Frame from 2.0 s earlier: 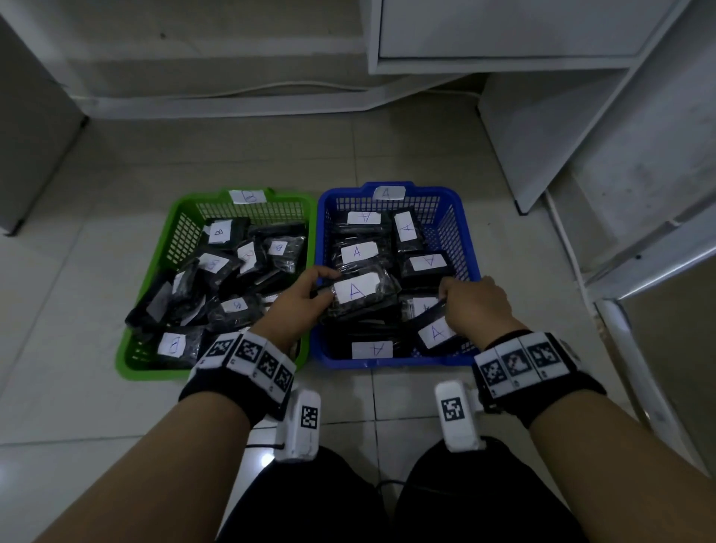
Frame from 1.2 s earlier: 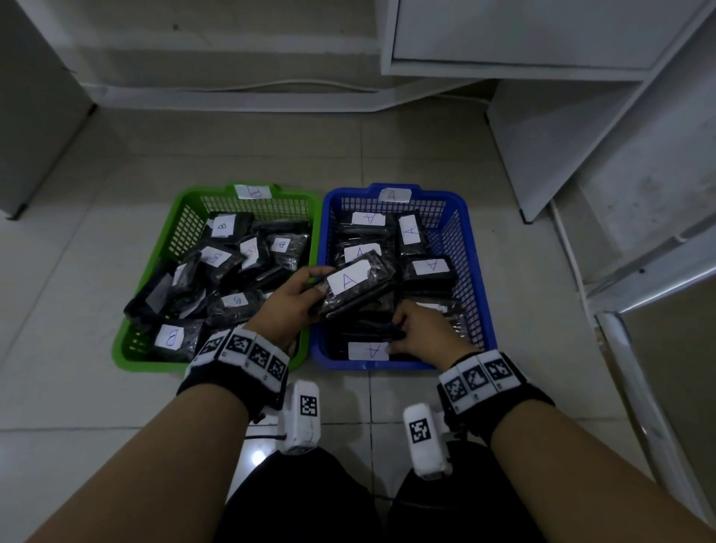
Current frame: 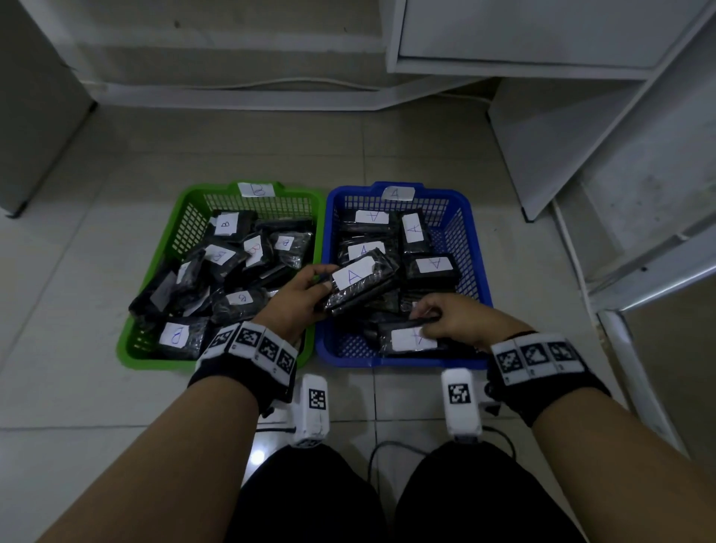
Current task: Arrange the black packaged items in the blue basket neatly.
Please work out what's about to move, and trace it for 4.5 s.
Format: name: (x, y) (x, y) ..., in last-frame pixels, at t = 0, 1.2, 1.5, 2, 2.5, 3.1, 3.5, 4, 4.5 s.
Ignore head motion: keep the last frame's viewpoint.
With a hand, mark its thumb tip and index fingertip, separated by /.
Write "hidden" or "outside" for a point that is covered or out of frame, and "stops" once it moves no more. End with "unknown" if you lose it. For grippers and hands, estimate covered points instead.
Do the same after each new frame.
black packet labelled A: (450, 310) (450, 310) (450, 310) (450, 310) (450, 310) (434, 332) (438, 315) (421, 313) (418, 299)
black packet labelled A: (412, 339) (400, 340) (400, 311) (367, 336) (366, 339) (377, 342) stops
right hand: (422, 336)/(411, 320) (406, 348)/(400, 330) (400, 324)/(401, 315) (372, 349)/(372, 325) (373, 353)/(365, 319) (428, 323)/(419, 296) (451, 300)/(443, 293) (435, 317)/(428, 284) (422, 311)/(429, 284)

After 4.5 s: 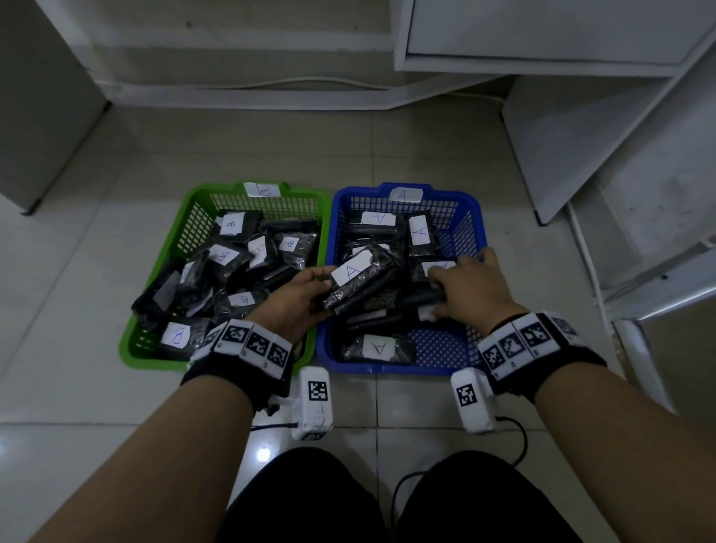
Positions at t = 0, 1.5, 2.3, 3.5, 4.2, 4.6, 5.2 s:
large black packet labelled A: (360, 277) (360, 277) (429, 299) (440, 349) (465, 352) (465, 352) (459, 347)
black packet labelled A: (423, 305) (432, 332) (433, 341) hidden hidden hidden hidden
left hand: (331, 284)/(339, 270) (332, 286)/(339, 270) (373, 324)/(375, 310) (375, 350)/(379, 325) (370, 307)/(379, 281) (373, 304)/(381, 289) (358, 279)/(370, 271)
right hand: (427, 316)/(435, 288) (431, 331)/(421, 301) (442, 293)/(445, 281) (439, 331)/(406, 316) (438, 334)/(421, 321) (429, 325)/(425, 306) (402, 332)/(383, 310)

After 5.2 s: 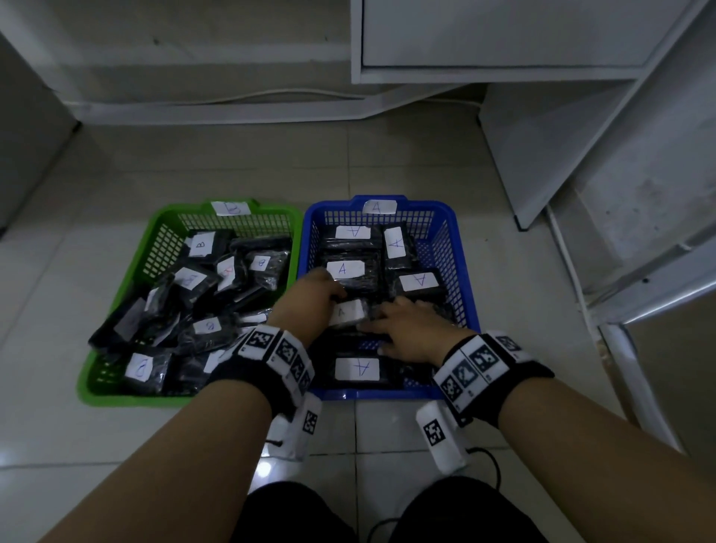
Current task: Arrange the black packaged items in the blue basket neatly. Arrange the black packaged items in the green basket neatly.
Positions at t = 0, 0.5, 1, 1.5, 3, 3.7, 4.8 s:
large black packet labelled A: (436, 364) (432, 359) (443, 343) (449, 330) (449, 330) hidden hidden
long black packet labelled B: (205, 245) (205, 245) (205, 245) (205, 245) (188, 249) (186, 242) (186, 242)
black packet with red B label: (228, 273) (228, 273) (228, 273) (228, 273) (228, 273) (228, 273) (207, 274)
shiny black packet with small B label: (265, 264) (265, 264) (265, 264) (265, 264) (265, 264) (265, 264) (250, 257)
small black packet labelled B: (190, 281) (190, 281) (190, 281) (190, 281) (190, 281) (182, 301) hidden
flat black packet with white label: (121, 320) (121, 320) (121, 320) (121, 320) (138, 318) (134, 306) hidden
left hand: (330, 298)/(344, 288) (296, 317)/(304, 296) (317, 332)/(310, 306) (172, 337)/(185, 327) (139, 334)/(129, 313) (145, 302)/(146, 287) (214, 303)/(197, 255)
right hand: (377, 351)/(358, 328) (423, 356)/(411, 323) (435, 359)/(429, 327) (294, 342)/(289, 334) (203, 244)/(195, 229) (264, 241)/(250, 235) (259, 275)/(249, 247)

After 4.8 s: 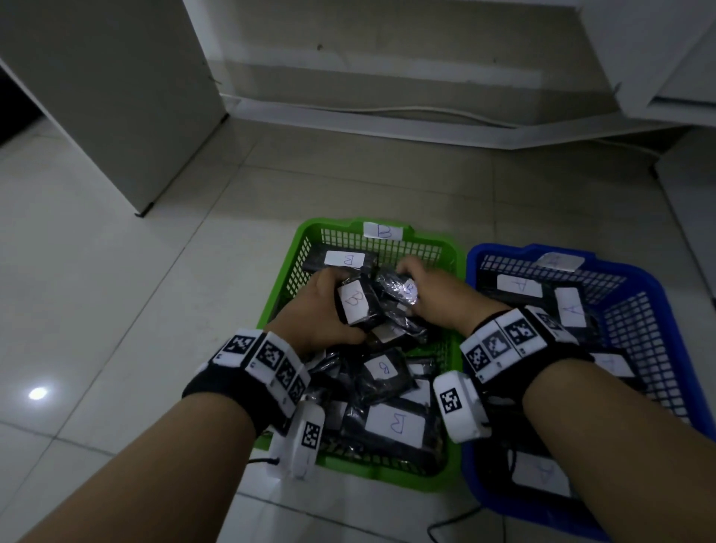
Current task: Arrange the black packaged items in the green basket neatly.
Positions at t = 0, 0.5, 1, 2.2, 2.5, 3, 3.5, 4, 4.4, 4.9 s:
black packet with red B label: (357, 301) (330, 308) (330, 311) (330, 311) (329, 311) (330, 311) (333, 308) (338, 293) (349, 293) (355, 259)
shiny black packet with small B label: (398, 289) (386, 318) (382, 297) (393, 277) (394, 283) (394, 281) (393, 280) (398, 271) stops
left hand: (362, 337)/(347, 277) (329, 348)/(326, 279) (327, 348)/(326, 280) (327, 348)/(324, 279) (328, 348)/(324, 279) (329, 348)/(326, 281) (336, 345)/(332, 289) (342, 322)/(329, 272) (352, 329)/(340, 266) (335, 314)/(313, 281)
right hand: (406, 312)/(399, 277) (389, 328)/(383, 281) (385, 315)/(392, 284) (390, 287)/(404, 255) (399, 277)/(414, 268) (384, 313)/(414, 261) (397, 319)/(404, 258) (401, 295)/(416, 261) (403, 289)/(415, 266) (362, 255)/(363, 240)

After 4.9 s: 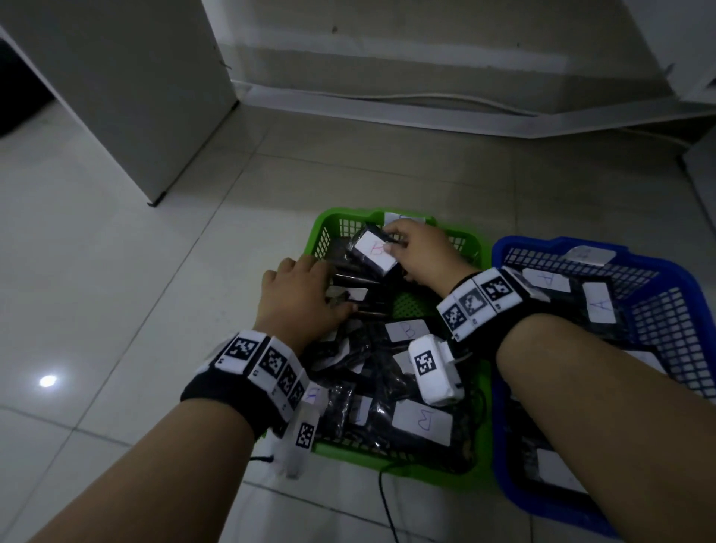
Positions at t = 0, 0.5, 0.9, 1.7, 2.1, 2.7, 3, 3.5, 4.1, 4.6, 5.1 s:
black packet with red B label: (376, 251) (365, 240) stops
small black packet labelled B: hidden (332, 317) (332, 338) (331, 339) (323, 337) (323, 337) (323, 337) (323, 337) (323, 337) (323, 337) (332, 333)
black packet with white label: (358, 294) (358, 294) (358, 294) (358, 294) (358, 294) (348, 303) (351, 309) (356, 311) (356, 314) (351, 309) (348, 308)
left hand: (357, 307)/(334, 273) (349, 330)/(328, 304) (349, 362)/(336, 319) (350, 361)/(341, 308) (248, 347)/(264, 320) (263, 391)/(213, 366) (253, 333)/(263, 324) (276, 321)/(285, 295) (279, 332)/(298, 300) (292, 327)/(299, 304) (325, 335)/(310, 317)
right hand: (384, 246)/(384, 232) (393, 269)/(382, 274) (406, 341)/(410, 321) (424, 316)/(419, 301) (398, 315)/(389, 303) (379, 325)/(355, 307) (377, 332)/(352, 307) (383, 318)/(368, 314) (344, 301)/(348, 298) (349, 320)/(367, 313) (359, 315)/(351, 296)

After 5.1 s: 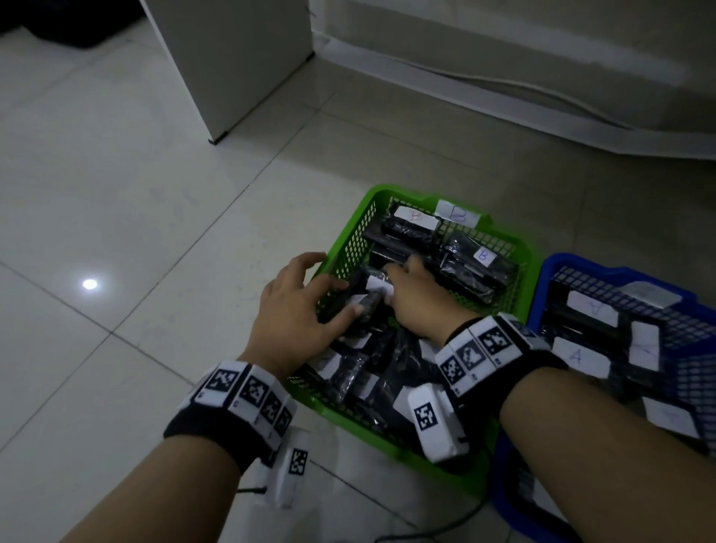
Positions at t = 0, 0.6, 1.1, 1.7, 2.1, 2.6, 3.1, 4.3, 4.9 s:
small black packet labelled B: (360, 307) (365, 308) (397, 290) (408, 284) (397, 291) hidden hidden (388, 283) (388, 283)
black packet labelled B: hidden hidden (438, 317) (440, 313) (455, 298) (449, 311) (443, 310) hidden hidden
small black packet labelled B: (430, 356) (430, 356) (430, 356) (430, 356) (430, 356) (430, 356) (430, 356) (450, 332) (449, 308)
left hand: (356, 307)/(343, 286) (366, 330)/(360, 302) (390, 296)/(392, 283) (404, 302)/(415, 282) (393, 310)/(406, 283) (404, 303)/(423, 284) (395, 292)/(429, 280) (375, 336)/(388, 317) (351, 323)/(360, 289)
right hand: (390, 297)/(386, 276) (398, 286)/(401, 268) (460, 323)/(458, 299) (449, 297)/(452, 303) (466, 296)/(459, 270) (458, 323)/(454, 299) (463, 326)/(460, 292) (443, 342)/(452, 310) (462, 306)/(451, 302)

